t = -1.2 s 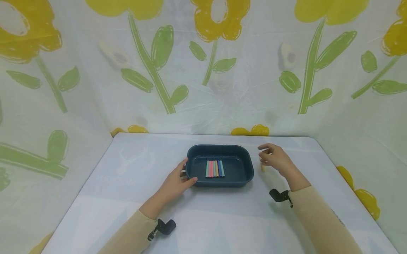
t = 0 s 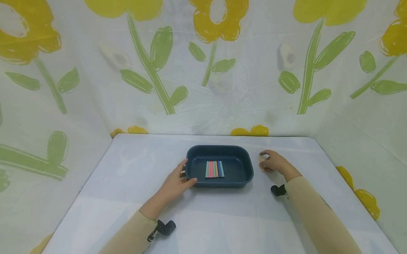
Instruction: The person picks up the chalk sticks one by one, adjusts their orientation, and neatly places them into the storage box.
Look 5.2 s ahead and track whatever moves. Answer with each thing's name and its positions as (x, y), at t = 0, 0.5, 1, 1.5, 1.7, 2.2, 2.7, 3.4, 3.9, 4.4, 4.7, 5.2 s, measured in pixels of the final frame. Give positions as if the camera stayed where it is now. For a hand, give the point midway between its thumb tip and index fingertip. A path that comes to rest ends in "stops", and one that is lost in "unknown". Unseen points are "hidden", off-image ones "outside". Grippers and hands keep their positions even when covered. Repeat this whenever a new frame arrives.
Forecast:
pale orange chalk stick: (261, 164) (262, 163) (263, 162) (261, 157) (259, 155) (248, 152) (234, 153) (226, 164) (226, 167) (224, 169) stops
right hand: (260, 161) (261, 164) (262, 161) (259, 154) (256, 152) (246, 147) (232, 149) (225, 161) (224, 164) stops

